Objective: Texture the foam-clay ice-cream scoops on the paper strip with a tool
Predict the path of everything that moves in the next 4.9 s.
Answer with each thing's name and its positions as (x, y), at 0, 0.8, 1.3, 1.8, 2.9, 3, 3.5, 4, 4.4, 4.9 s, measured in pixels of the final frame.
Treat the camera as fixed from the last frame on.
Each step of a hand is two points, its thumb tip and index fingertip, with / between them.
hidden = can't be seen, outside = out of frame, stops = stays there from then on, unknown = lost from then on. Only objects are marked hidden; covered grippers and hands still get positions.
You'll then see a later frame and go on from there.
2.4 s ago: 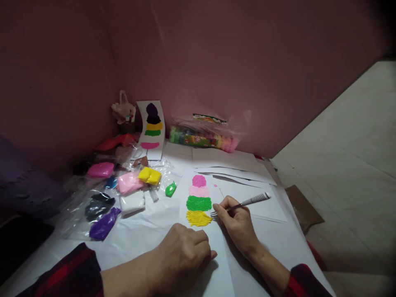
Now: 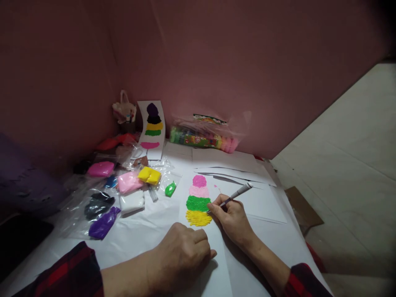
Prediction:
metal fork with striped handle: (229, 200) (233, 201) (229, 200) (238, 199) (229, 200) (229, 200) (235, 200) (234, 202) (233, 201) (238, 200)
right hand: (209, 202)/(214, 213) (208, 203)/(214, 213) (209, 203)/(214, 213) (214, 199)/(221, 211) (209, 201)/(214, 215) (210, 201)/(215, 214) (216, 198)/(221, 214) (213, 201)/(219, 217) (214, 200)/(220, 215) (219, 198)/(224, 213)

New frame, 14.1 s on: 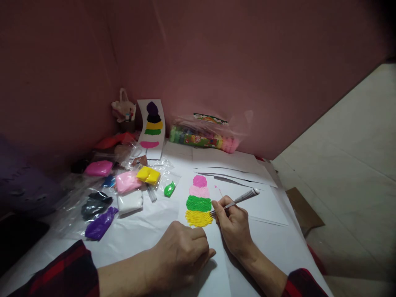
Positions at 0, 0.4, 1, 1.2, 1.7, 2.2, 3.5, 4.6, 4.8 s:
metal fork with striped handle: (234, 202) (235, 201) (238, 202) (243, 202) (236, 207) (236, 205) (237, 207) (233, 212) (231, 211)
right hand: (214, 201)/(218, 215) (215, 200)/(219, 215) (218, 199)/(221, 214) (220, 200)/(224, 213) (215, 205)/(220, 223) (216, 203)/(222, 221) (218, 205)/(223, 222) (208, 211)/(213, 226) (209, 210)/(214, 225)

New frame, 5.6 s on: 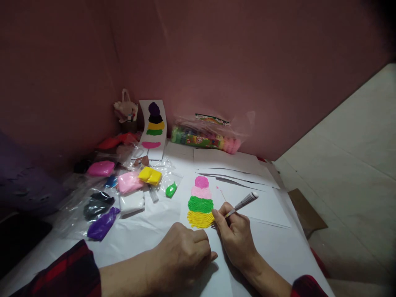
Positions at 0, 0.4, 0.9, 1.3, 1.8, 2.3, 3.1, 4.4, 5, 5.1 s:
metal fork with striped handle: (235, 210) (235, 209) (236, 207) (236, 206) (237, 205) (250, 207) (236, 212) (234, 216) stops
right hand: (215, 209)/(221, 226) (216, 209)/(222, 225) (216, 206)/(223, 223) (217, 206)/(224, 223) (219, 204)/(226, 220) (224, 204)/(229, 218) (215, 210)/(220, 228) (213, 215)/(217, 232) stops

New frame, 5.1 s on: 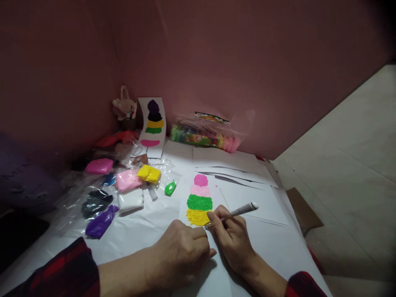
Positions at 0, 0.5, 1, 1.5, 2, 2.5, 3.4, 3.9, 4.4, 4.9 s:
metal fork with striped handle: (231, 214) (236, 213) (238, 210) (236, 207) (242, 207) (237, 207) (243, 205) (239, 207) (243, 207) (238, 208)
left hand: (211, 246)/(202, 258) (210, 248)/(203, 258) (210, 247)/(203, 257) (210, 247)/(203, 257) (210, 247)/(202, 257) (211, 247)/(203, 257) (210, 248)/(203, 258) (211, 250)/(203, 258) (213, 253)/(202, 261) (214, 254)/(203, 262)
right hand: (210, 214)/(217, 231) (214, 210)/(217, 226) (218, 206)/(223, 225) (218, 205)/(222, 222) (223, 203)/(227, 221) (218, 204)/(223, 223) (223, 202)/(228, 221) (220, 203)/(226, 224) stops

